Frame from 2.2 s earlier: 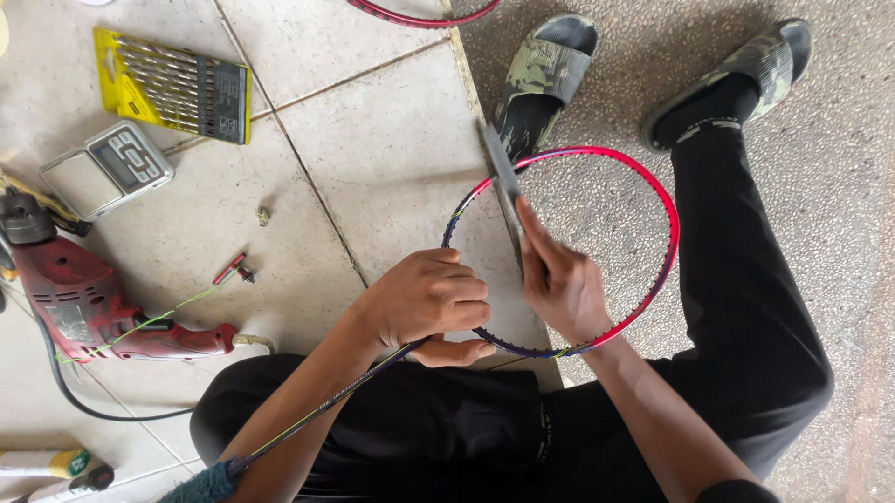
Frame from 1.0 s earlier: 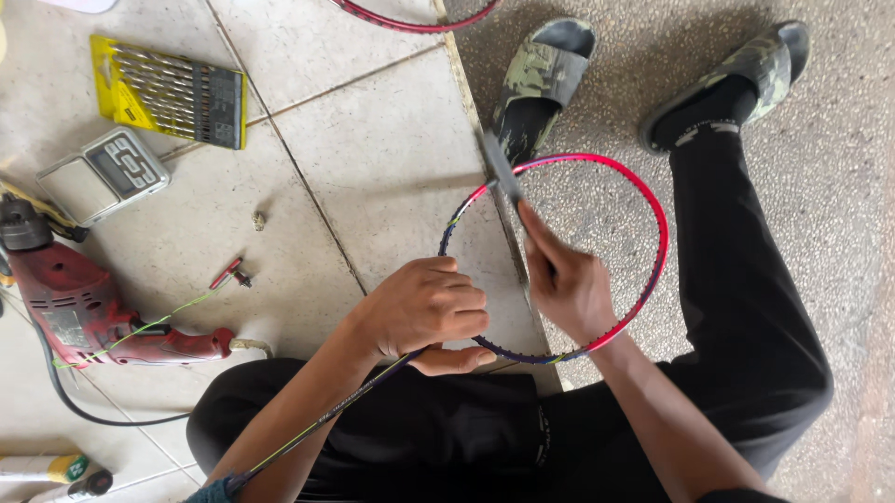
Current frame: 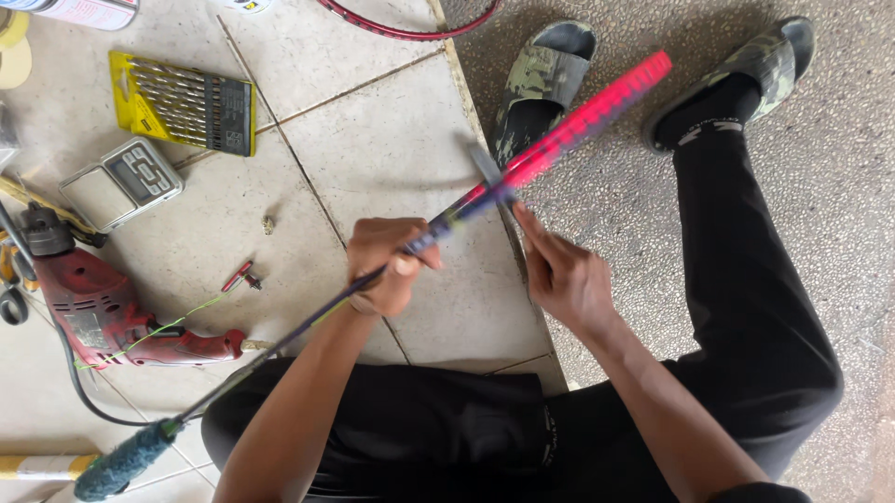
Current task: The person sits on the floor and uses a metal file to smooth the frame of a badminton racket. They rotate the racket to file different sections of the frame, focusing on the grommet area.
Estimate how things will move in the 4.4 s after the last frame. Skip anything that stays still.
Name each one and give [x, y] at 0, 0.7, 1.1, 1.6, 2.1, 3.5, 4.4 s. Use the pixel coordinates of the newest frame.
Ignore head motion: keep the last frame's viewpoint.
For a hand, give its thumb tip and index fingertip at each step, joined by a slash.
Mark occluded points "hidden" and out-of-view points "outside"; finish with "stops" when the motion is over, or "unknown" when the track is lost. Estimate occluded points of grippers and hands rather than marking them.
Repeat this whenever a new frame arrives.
pink and navy badminton racket: [375, 275] [326, 208] [318, 200] [318, 198] [323, 205] [353, 244] [368, 254]
left hand: [409, 257]/[437, 270] [332, 160]/[376, 193] [320, 151]/[366, 185] [319, 150]/[367, 186] [328, 163]/[377, 193] [388, 212]/[415, 233] [407, 228]/[426, 248]
right hand: [534, 243]/[515, 207] [536, 237]/[517, 203] [535, 223]/[516, 192] [536, 229]/[517, 200] [531, 233]/[512, 201] stops

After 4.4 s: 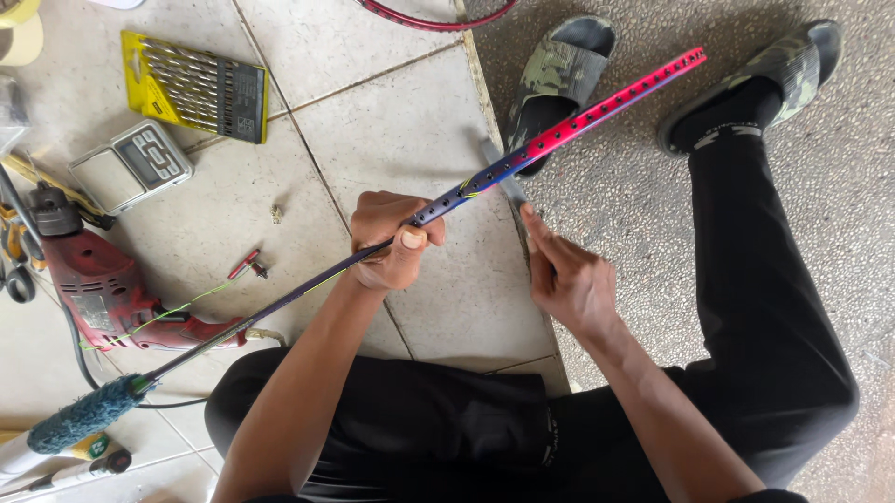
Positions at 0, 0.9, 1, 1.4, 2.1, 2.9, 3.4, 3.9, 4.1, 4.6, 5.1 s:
pink and navy badminton racket: [378, 249] [385, 257] [390, 264] [427, 330] [436, 338] [432, 335] [395, 362] [346, 279] [367, 246] [375, 345] [375, 345]
flat metal file with blue handle: [515, 196] [519, 200] [520, 199] [520, 177] [522, 180] [547, 232] [706, 181] [657, 145] [626, 149] [452, 226] [417, 299]
left hand: [418, 224]/[437, 245] [430, 245]/[446, 258] [438, 257]/[449, 266] [506, 334]/[473, 311] [507, 339]/[466, 320] [514, 340]/[474, 320] [458, 361]/[449, 350] [357, 260]/[374, 255] [384, 233]/[396, 233] outside outside
right hand: [542, 239]/[524, 201] [546, 250]/[530, 210] [545, 248]/[531, 210] [542, 236]/[528, 196] [541, 241]/[530, 199] [559, 277]/[560, 238] [727, 181]/[678, 223] [576, 183]/[612, 190] [568, 173]/[605, 178] [465, 270]/[506, 252] [424, 329]/[408, 311]

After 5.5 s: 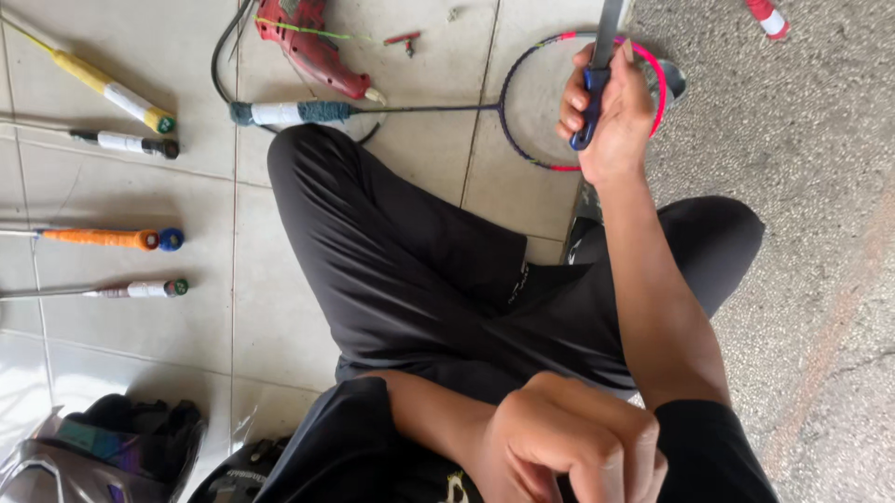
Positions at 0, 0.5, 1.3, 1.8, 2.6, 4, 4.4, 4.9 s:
pink and navy badminton racket: [484, 108] [484, 108] [484, 108] [484, 108] [465, 108] [485, 89] [490, 85] [495, 73]
flat metal file with blue handle: [603, 49] [623, 72] [645, 76] [632, 72] [676, 88] [616, 73] [626, 49] [625, 58]
left hand: outside [562, 501]/outside [535, 466]/[556, 488] [539, 462]/[535, 486] [555, 49]/[546, 33] [606, 23]/[596, 43] [609, 20]/[595, 42] [614, 16]/[600, 35]
right hand: [624, 57]/[577, 70] [659, 51]/[605, 70] [652, 61]/[628, 65] [605, 83]/[617, 63] [653, 119]/[643, 111] [618, 89]/[607, 86] [624, 78]/[614, 73] [624, 88]/[618, 85]

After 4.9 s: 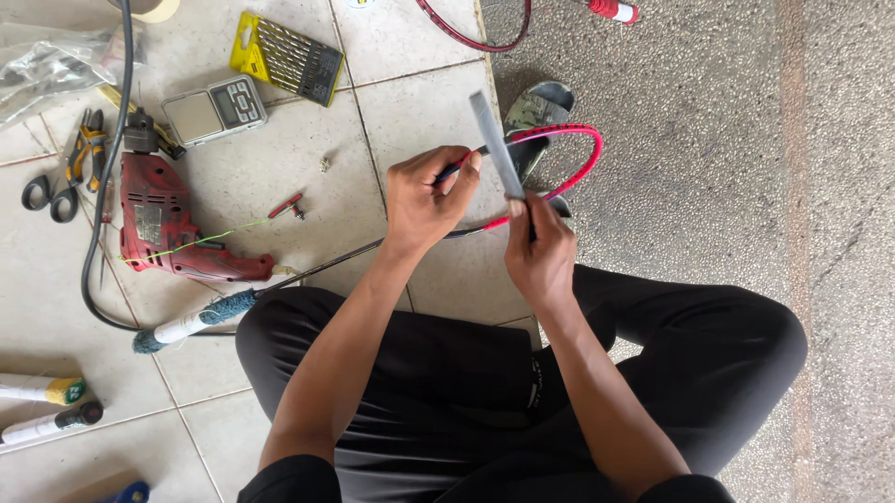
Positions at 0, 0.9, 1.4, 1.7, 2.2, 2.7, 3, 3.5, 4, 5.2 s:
pink and navy badminton racket: [387, 240] [436, 246] [458, 249] [426, 304] [419, 292] [418, 281] [425, 276] [442, 276] [444, 259] [446, 260]
flat metal file with blue handle: [506, 170] hidden hidden hidden [562, 197] [540, 207] [546, 201] [561, 186] [558, 227] [556, 190]
left hand: [477, 154]/[472, 172] [446, 157]/[443, 166] [534, 213]/[524, 218] [505, 178]/[507, 189] [505, 189]/[512, 192] [513, 198]/[514, 205] [514, 196]/[518, 205] [523, 209]/[527, 218] [526, 217]/[529, 223] [529, 217]/[532, 225]
right hand: [519, 200]/[512, 194] [688, 293]/[700, 261] [769, 319]/[791, 318] [660, 206]/[694, 220] [585, 249]/[585, 206] [563, 250]/[557, 215] [569, 253]/[562, 220] [583, 247]/[576, 214] [587, 276]/[578, 245] [581, 246]/[575, 212]

